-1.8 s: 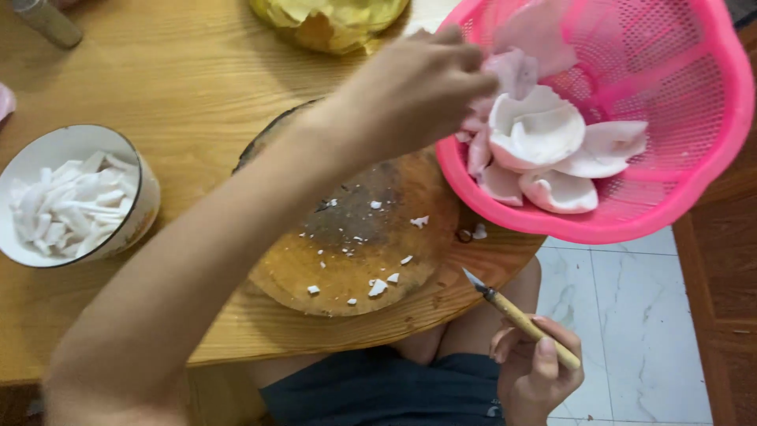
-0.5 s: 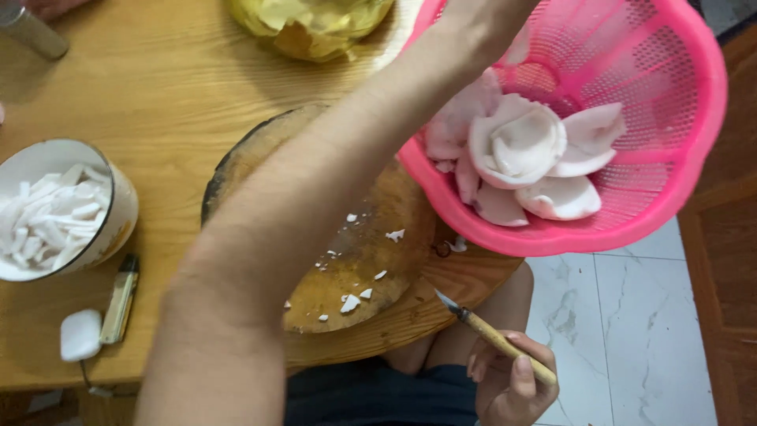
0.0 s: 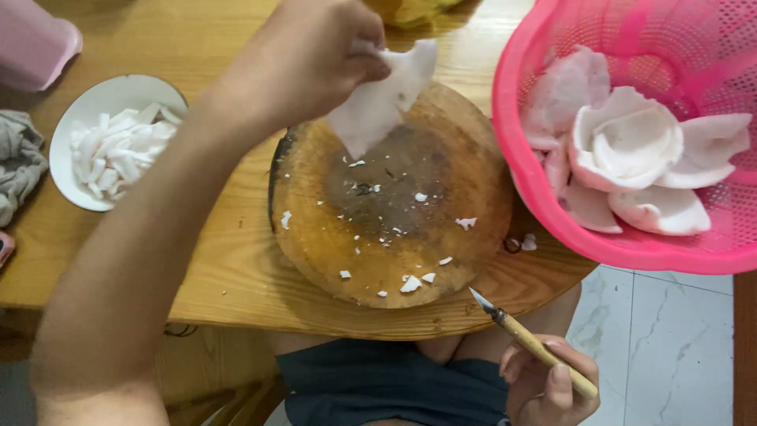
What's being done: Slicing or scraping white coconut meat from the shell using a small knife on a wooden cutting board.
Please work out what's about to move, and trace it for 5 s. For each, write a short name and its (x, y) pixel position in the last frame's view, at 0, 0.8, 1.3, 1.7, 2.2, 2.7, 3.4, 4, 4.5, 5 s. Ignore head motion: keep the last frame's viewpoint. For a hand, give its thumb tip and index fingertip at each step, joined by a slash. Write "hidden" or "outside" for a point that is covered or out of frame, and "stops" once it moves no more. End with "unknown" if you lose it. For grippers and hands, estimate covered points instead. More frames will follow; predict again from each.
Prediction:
small knife with wooden handle: (532, 343) (495, 291) (472, 255) (459, 237) (438, 217) (417, 194) (409, 194) (379, 203) (358, 207) (346, 230)
flat white coconut meat piece: (378, 97) (359, 215) (349, 212) (347, 209) (359, 216) (347, 216) (348, 215) (337, 217) (332, 217) (328, 212)
left hand: (385, 63)/(357, 75) (343, 229)/(353, 230) (330, 223)/(346, 220) (349, 215)/(353, 217) (358, 239)/(359, 212) (335, 224)/(337, 213) (341, 220)/(343, 212) (326, 218)/(333, 216) (321, 218)/(332, 213) (319, 219)/(331, 211)
right hand: (559, 369)/(549, 347) (503, 310)/(514, 292) (478, 264)/(485, 251) (465, 241)/(470, 231) (439, 221)/(445, 211) (410, 194)/(409, 181) (395, 188)/(401, 181) (367, 192)/(374, 189) (345, 201)/(353, 198) (333, 224)/(341, 221)

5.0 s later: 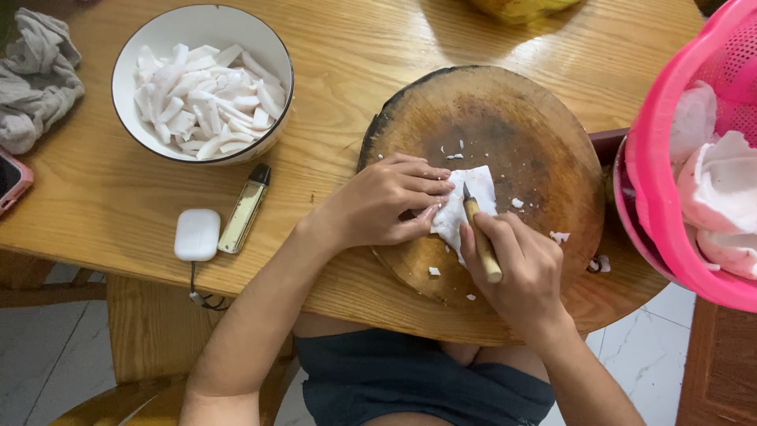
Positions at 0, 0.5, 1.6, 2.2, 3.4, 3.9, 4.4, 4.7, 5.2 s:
small knife with wooden handle: (479, 232) (476, 280) (496, 219) (490, 267) (522, 295) (539, 287) (595, 295) (577, 302) (603, 259)
flat white coconut meat piece: (457, 209) (457, 212) (454, 213) (457, 213) (444, 206) (437, 206) (441, 207) (432, 207) (432, 207)
left hand: (438, 214)/(447, 207) (437, 217)/(450, 204) (437, 213)/(446, 207) (438, 213)/(451, 203) (420, 202)/(450, 197) (420, 208)/(436, 209) (460, 234)/(445, 211) (496, 209)/(495, 216) (501, 265)/(501, 226)
right hand: (466, 224)/(473, 221) (461, 269)/(474, 266) (485, 208)/(494, 203) (476, 255)/(485, 252) (512, 285)/(513, 283) (532, 272)/(534, 277) (590, 282)/(587, 283) (573, 287)/(574, 284) (579, 246)/(588, 235)

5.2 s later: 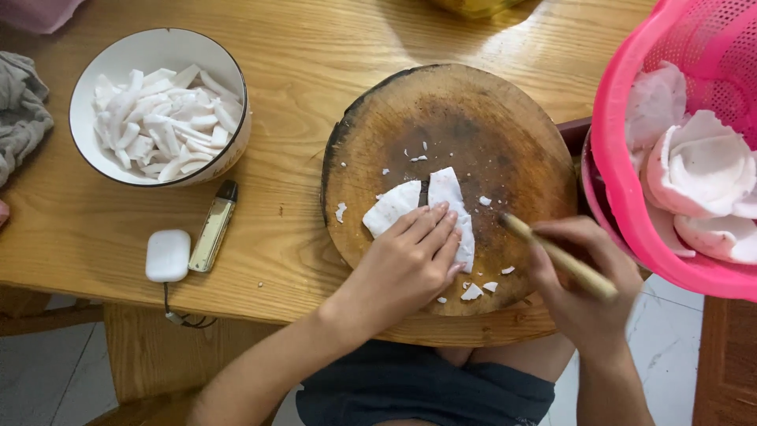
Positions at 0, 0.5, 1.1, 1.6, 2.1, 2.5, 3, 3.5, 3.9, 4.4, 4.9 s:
small knife with wooden handle: (556, 254) (507, 174) (513, 179) (501, 184) (548, 208) (512, 201) (504, 201) (555, 229) (495, 212) (558, 239) (498, 226)
left hand: (462, 266)/(459, 227) (475, 259)/(458, 233) (473, 256)/(460, 234) (473, 255)/(462, 235) (469, 254)/(466, 231) (472, 255)/(463, 237) (479, 254)/(464, 235) (474, 257)/(465, 230) (471, 255)/(458, 238) (476, 264)/(465, 235) (475, 265)/(461, 246)
right hand: (532, 242)/(540, 230) (505, 160)/(490, 168) (505, 168)/(493, 172) (501, 168)/(490, 175) (543, 194)/(537, 198) (512, 186)/(502, 190) (502, 189)/(494, 192) (555, 213)/(551, 219) (490, 201)/(487, 206) (559, 225)/(552, 230) (493, 212)/(488, 213)

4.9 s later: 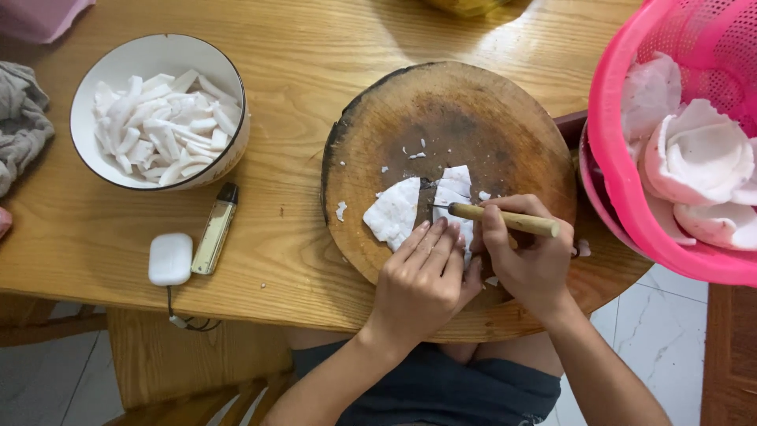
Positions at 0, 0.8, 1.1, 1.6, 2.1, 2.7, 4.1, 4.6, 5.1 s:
small knife with wooden handle: (497, 218) (560, 249) (505, 238) (532, 246) (529, 256) (584, 288) (570, 275) (508, 272) (519, 274)
left hand: (475, 258)/(461, 239) (472, 275)/(464, 251) (474, 269)/(464, 250) (484, 275)/(477, 249) (478, 273)/(481, 245) (496, 279)/(482, 243) (483, 284)/(467, 248) (484, 290)/(466, 260) (471, 283)/(471, 257)
right hand: (492, 205)/(486, 206) (555, 234)/(550, 241) (497, 230)/(496, 228) (528, 236)/(527, 237) (522, 249)/(524, 238) (582, 273)/(575, 271) (567, 255)/(556, 258) (496, 265)/(496, 255) (506, 268)/(505, 257)

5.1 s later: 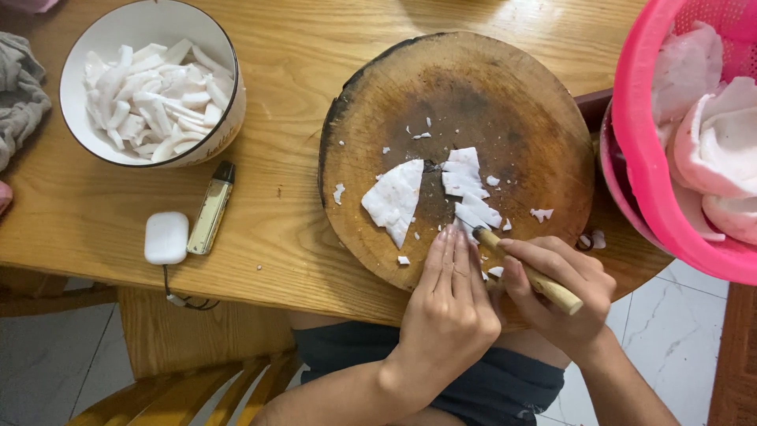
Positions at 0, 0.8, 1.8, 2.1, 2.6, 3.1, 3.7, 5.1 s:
small knife with wooden handle: (523, 265) (558, 302) (537, 286) (580, 289) (520, 278) (510, 280) (551, 309) (618, 274)
long white coconut meat piece: (467, 194) (467, 194) (467, 194) (467, 194) (467, 194) (467, 194) (467, 194) (460, 168)
left hand: (470, 273)/(472, 245) (484, 270)/(475, 241) (471, 278)/(452, 245) (463, 267)/(462, 238) (468, 281)/(459, 250) (468, 277)/(458, 241) (463, 272)/(460, 238) (485, 215)/(494, 215)
right hand: (509, 258)/(509, 246) (546, 288)/(544, 285) (524, 276)/(523, 263) (577, 276)/(571, 268) (505, 274)/(509, 256) (495, 273)/(498, 258) (540, 300)/(539, 289) (638, 268)/(607, 268)

